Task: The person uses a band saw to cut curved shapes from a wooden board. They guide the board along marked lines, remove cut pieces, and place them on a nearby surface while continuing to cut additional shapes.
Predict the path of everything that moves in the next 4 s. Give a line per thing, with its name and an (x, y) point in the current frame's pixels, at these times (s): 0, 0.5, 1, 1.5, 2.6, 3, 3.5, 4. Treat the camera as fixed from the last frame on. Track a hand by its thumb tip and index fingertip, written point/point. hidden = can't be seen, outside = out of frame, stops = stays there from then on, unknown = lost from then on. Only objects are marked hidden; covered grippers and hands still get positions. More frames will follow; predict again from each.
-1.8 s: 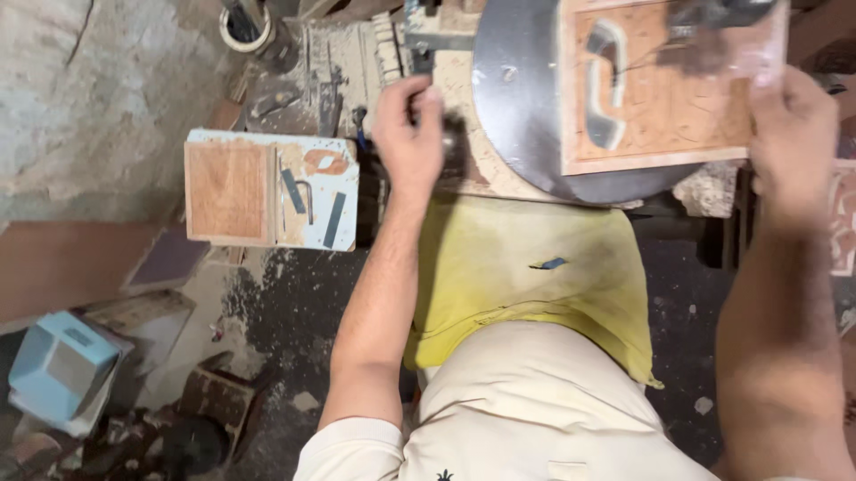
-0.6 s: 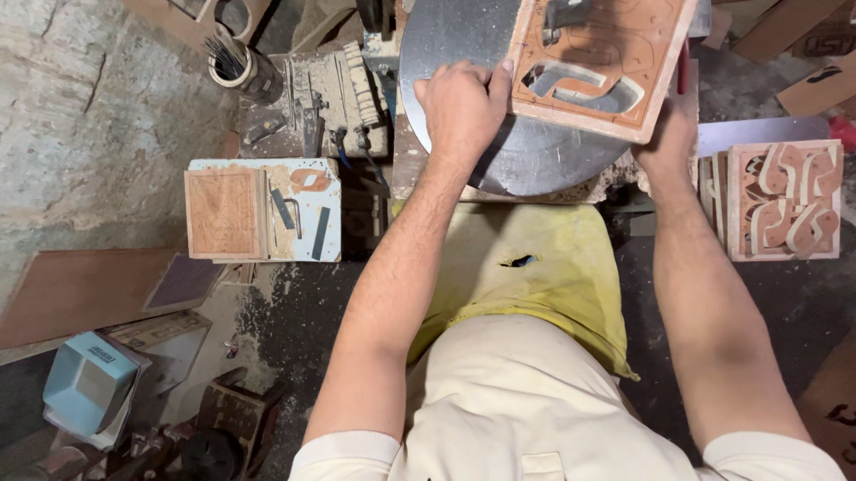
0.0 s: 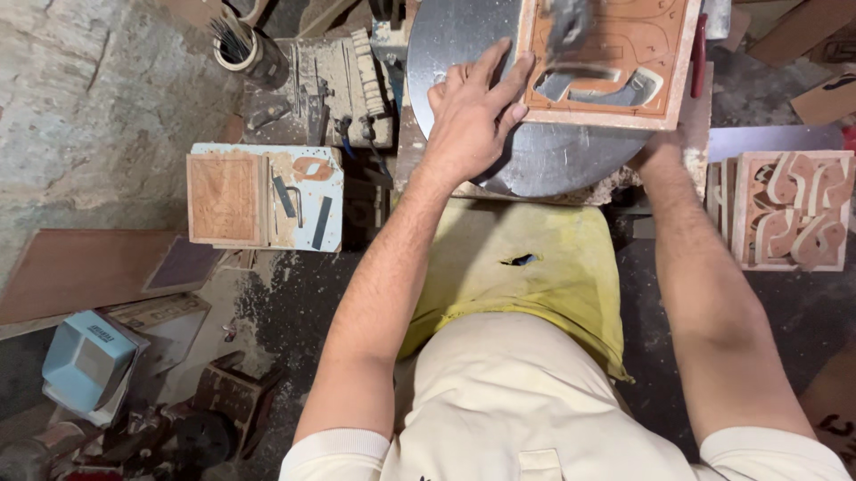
wooden board with traced patterns and a curved cutout: (610, 40) (610, 15) outside outside outside outside outside (670, 3)
left hand: (525, 111)/(530, 56) (554, 104)/(535, 39) (561, 70)/(535, 5) (559, 58)/outside (561, 53)/outside (557, 37)/outside (547, 39)/outside (540, 34)/outside
right hand: (658, 79)/(642, 71) (668, 69)/(709, 22) (629, 45)/outside (631, 38)/outside (633, 71)/(684, 30) (634, 60)/(685, 18) (641, 72)/(683, 27) (616, 122)/(654, 83)

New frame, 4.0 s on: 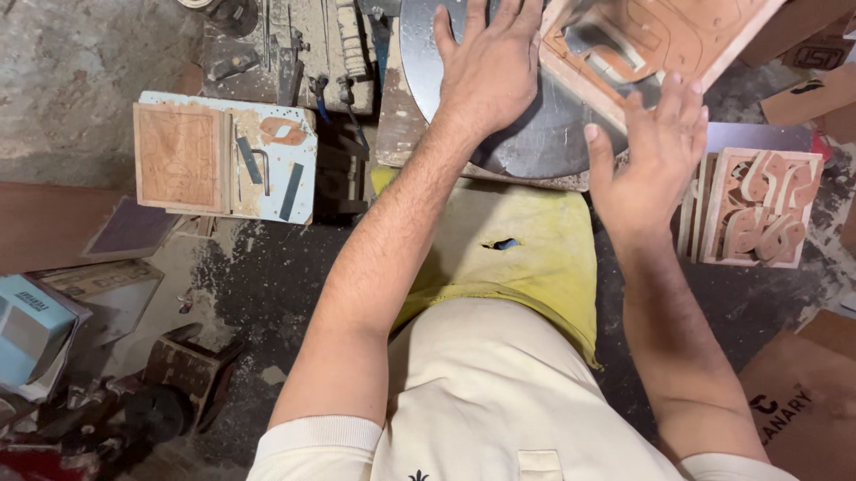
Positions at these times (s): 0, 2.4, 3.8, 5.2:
wooden board with traced patterns and a curved cutout: (653, 27) (641, 106) (602, 22) (594, 40)
right hand: (593, 134)/(631, 99) (521, 200)/(555, 164) (680, 50)/(659, 40) unknown

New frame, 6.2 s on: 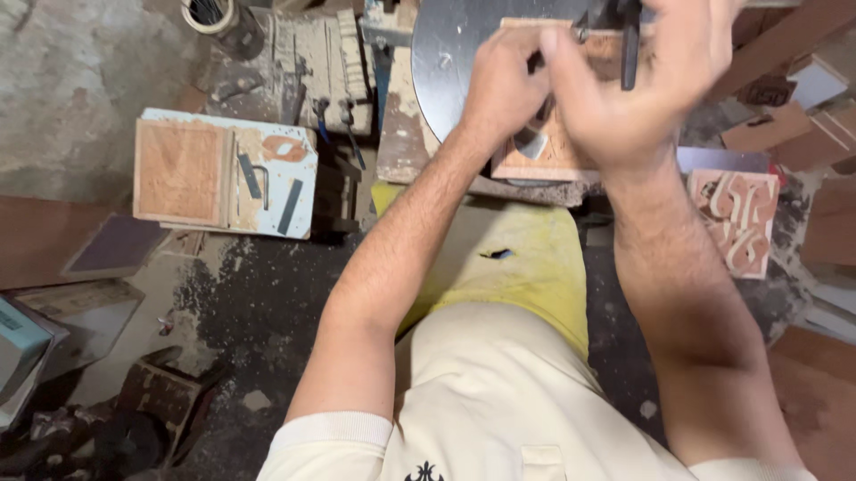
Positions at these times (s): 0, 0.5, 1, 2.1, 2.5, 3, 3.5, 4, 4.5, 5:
wooden board with traced patterns and a curved cutout: (578, 102) (582, 99) (593, 99) (601, 84) (619, 45) (620, 42) (623, 43) (595, 54) (576, 69) (579, 65)
left hand: (568, 63)/(559, 34) (574, 55)/(562, 46) (569, 65)/(558, 52) (512, 97)/(490, 69) outside/(541, 13) outside/(540, 27) (508, 5)/(540, 38) (501, 33)/(511, 49) (476, 59)/(464, 55) (572, 51)/outside

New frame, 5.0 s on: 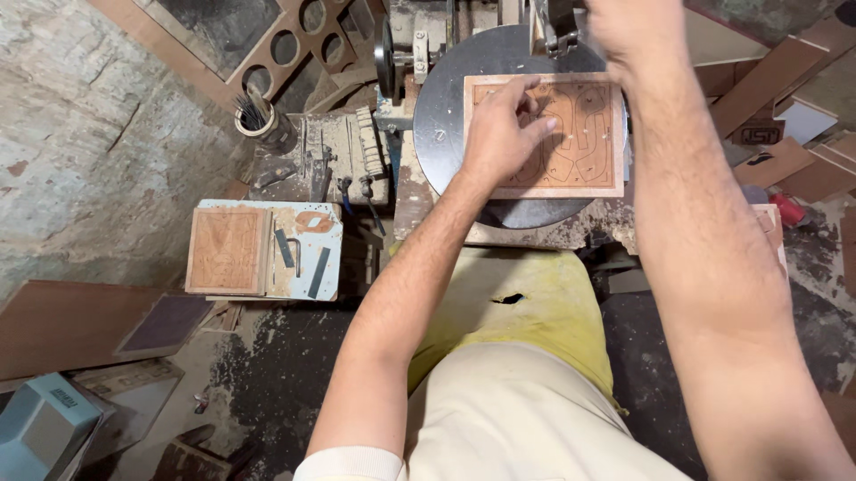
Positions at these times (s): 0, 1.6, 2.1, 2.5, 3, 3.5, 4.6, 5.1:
wooden board with traced patterns and a curved cutout: (546, 135) (546, 140) (552, 143) (550, 140) (539, 145) (543, 148) (558, 156) (567, 156)
left hand: (550, 123)/(535, 83) (564, 121)/(559, 89) (511, 126)/(514, 83) (503, 135)/(495, 93) (487, 141)/(466, 93) (492, 145)/(470, 100) (510, 144)/(496, 112) unknown
right hand: outside (569, 129)/(578, 108) unknown

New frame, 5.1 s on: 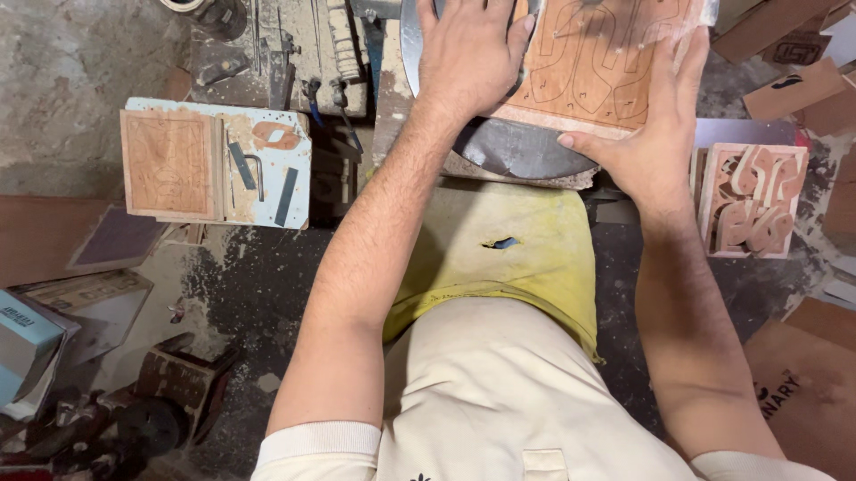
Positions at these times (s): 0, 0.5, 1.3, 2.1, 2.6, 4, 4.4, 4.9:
wooden board with traced patterns and a curved cutout: (599, 48) (599, 51) (598, 43) (592, 31) (586, 20) (544, 30) (540, 26) (543, 18)
right hand: (567, 147)/(671, 42) (571, 145)/(670, 39) (569, 146)/(675, 37) (563, 131)/(658, 37) (531, 145)/(602, 77) (577, 44)/(596, 17) (576, 42)/(594, 19) (586, 32)/(591, 21)

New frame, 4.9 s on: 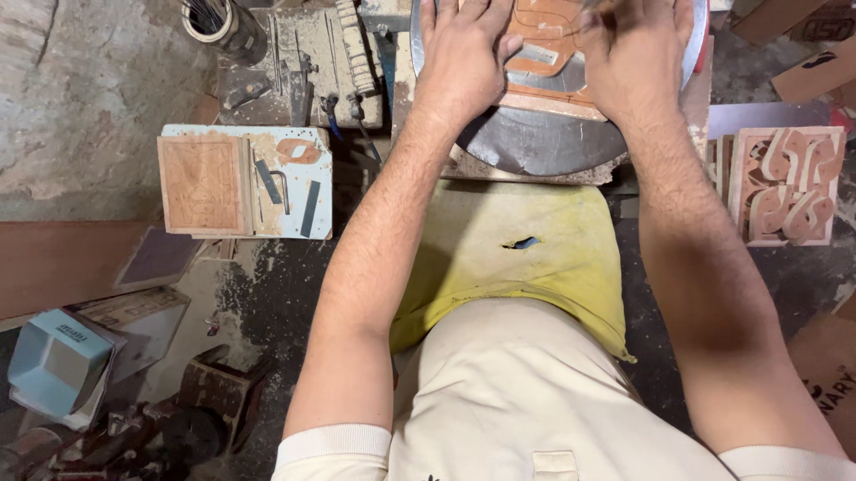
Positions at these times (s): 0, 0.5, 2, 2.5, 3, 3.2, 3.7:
wooden board with traced patterns and a curved cutout: (551, 27) (552, 14) (527, 63) (530, 64) (533, 74) stops
left hand: (515, 39)/outside (513, 33)/outside (511, 61)/(509, 10) (519, 39)/(513, 2) (523, 45)/(510, 23) (521, 42)/(509, 20) (519, 48)/(510, 16)
right hand: (596, 33)/(601, 22) (573, 80)/(623, 24) (625, 18)/(620, 8) unknown

